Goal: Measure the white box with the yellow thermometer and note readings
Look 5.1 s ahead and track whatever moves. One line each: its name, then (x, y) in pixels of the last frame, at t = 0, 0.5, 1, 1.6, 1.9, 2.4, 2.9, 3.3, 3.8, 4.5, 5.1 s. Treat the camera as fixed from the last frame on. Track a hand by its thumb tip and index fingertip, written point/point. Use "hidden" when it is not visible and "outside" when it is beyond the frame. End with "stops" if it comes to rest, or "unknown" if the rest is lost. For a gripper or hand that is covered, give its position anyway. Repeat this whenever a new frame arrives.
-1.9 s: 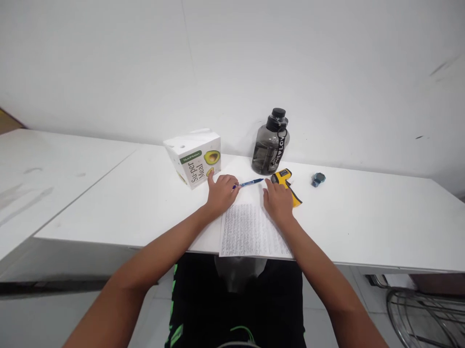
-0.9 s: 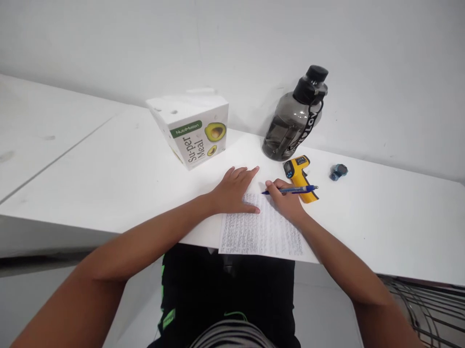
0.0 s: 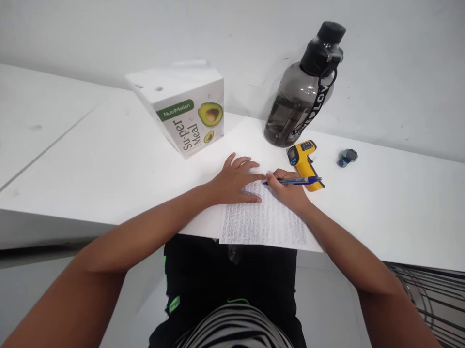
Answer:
white avocado-print box: (181, 108) (181, 108) (181, 108) (181, 108) (181, 108) (186, 107) (197, 110) (204, 113) (237, 130) (250, 140) (251, 140)
yellow infrared thermometer: (304, 162) (304, 162) (304, 162) (304, 162) (304, 162) (304, 162) (306, 155) (299, 160) (282, 183) (279, 173) (279, 174)
blue pen: (292, 181) (293, 180) (293, 180) (297, 176) (291, 190) (263, 181) (254, 170) stops
left hand: (262, 203)/(265, 179) (261, 203)/(265, 181) (262, 203)/(266, 181) (260, 201)/(264, 182) (248, 166)/(248, 162) (197, 118)/(129, 84) unknown
right hand: (266, 173)/(273, 187) (266, 172)/(276, 188) (267, 172)/(275, 187) (270, 169)/(277, 185) (269, 170)/(268, 165) (276, 174)/(270, 161) (293, 166)/(293, 156) (293, 170)/(305, 161) (292, 207)/(276, 179) (284, 205)/(277, 167) (284, 206)/(277, 169)

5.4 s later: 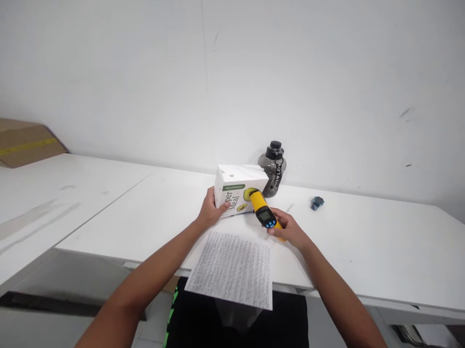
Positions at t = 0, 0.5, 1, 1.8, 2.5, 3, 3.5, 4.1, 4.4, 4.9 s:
white avocado-print box: (240, 189) (218, 178) stops
yellow infrared thermometer: (264, 212) (283, 201) (286, 201) (282, 197) (285, 204) (285, 203) (287, 212) stops
blue pen: (245, 213) (245, 213) (245, 213) (245, 213) (245, 213) (245, 213) (248, 209) (276, 234) (266, 231) (263, 225)
handwritten sheet of paper: (232, 267) (232, 267) (232, 267) (232, 267) (232, 267) (232, 267) (233, 269) (242, 261) stops
left hand: (229, 201)/(220, 189) (220, 189)/(204, 183) (223, 192)/(207, 189) (223, 192)/(207, 188) (223, 193)/(207, 188) (222, 192)/(196, 174) (244, 236)/(231, 232) (245, 223)/(241, 223) stops
right hand: (267, 232)/(262, 210) (274, 209)/(279, 203) (276, 207)/(279, 203) (273, 209)/(285, 197) (279, 212)/(291, 206) (270, 211)/(272, 203) (261, 214)/(261, 211) (257, 225)/(263, 225) (249, 231)/(251, 230) (247, 229)/(251, 232)

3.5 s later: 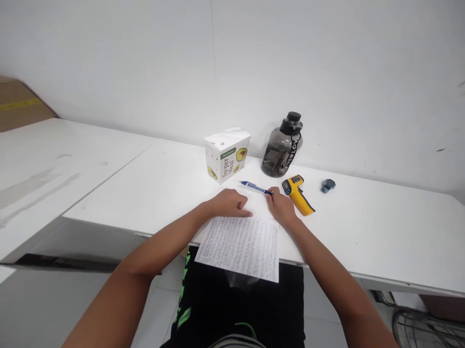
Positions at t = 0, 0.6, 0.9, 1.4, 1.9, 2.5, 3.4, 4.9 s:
blue pen: (256, 188) (288, 215) (276, 211) (271, 205) (270, 205) (268, 207) (266, 206) (266, 203)
handwritten sheet of paper: (240, 245) (248, 237) stops
left hand: (251, 214)/(238, 210) (252, 202)/(247, 201) (251, 201)/(249, 200) (252, 201)/(249, 200) (253, 203)/(250, 199) (253, 203)/(250, 199) (253, 203)/(250, 199) (239, 179)/(238, 177)
right hand: (268, 194)/(268, 191) (266, 205)/(272, 205) (257, 210)/(259, 210) (255, 208)/(259, 211) (254, 209)/(258, 211) (255, 210)/(259, 212) (258, 210)/(259, 212) (275, 194)/(272, 186)

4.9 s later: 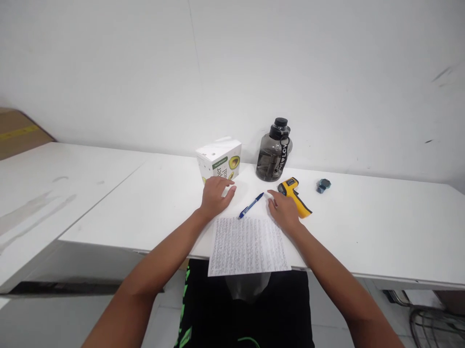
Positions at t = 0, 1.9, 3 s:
white avocado-print box: (220, 160) (217, 161) (247, 177)
yellow infrared thermometer: (293, 195) (280, 187) (265, 199)
left hand: (234, 187)/(233, 185) (223, 176)/(203, 166) (233, 190)/(219, 169)
right hand: (271, 199)/(268, 191) (276, 194)/(280, 191) (263, 216)/(263, 207)

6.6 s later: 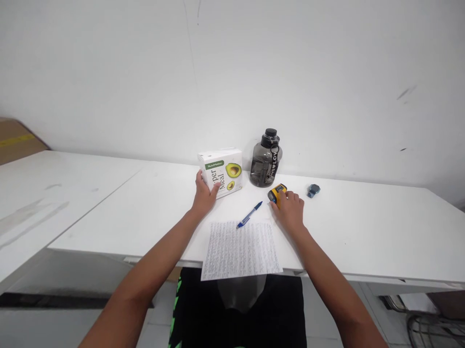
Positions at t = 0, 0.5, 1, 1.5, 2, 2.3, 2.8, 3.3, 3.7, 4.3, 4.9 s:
blue pen: (249, 215) (257, 197) (266, 219) (257, 218) (259, 218) (259, 218) (260, 216) (262, 216) (262, 216) (264, 216) (267, 215)
right hand: (272, 201)/(277, 193) (267, 201)/(264, 197) (255, 210)/(261, 215) (247, 213)/(254, 223) (248, 213)/(253, 223) (248, 213)/(254, 223) (248, 212)/(255, 222) (249, 211)/(257, 222) stops

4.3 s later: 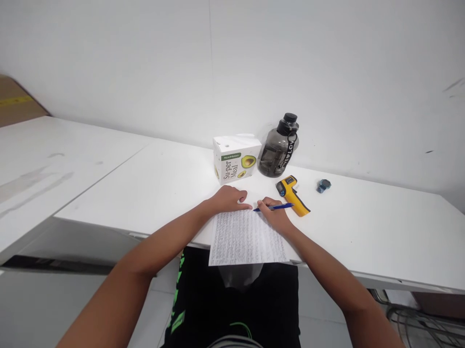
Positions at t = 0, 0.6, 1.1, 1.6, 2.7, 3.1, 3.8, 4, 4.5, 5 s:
blue pen: (274, 207) (276, 207) (257, 201) stops
left hand: (251, 208)/(239, 202) (252, 209)/(240, 202) (250, 196)/(241, 198) (243, 184)/(236, 189) (228, 167)/(209, 152) (227, 167)/(218, 158) stops
right hand: (258, 201)/(264, 212) (260, 199)/(264, 211) (265, 200)/(262, 189) (282, 195)/(296, 189) stops

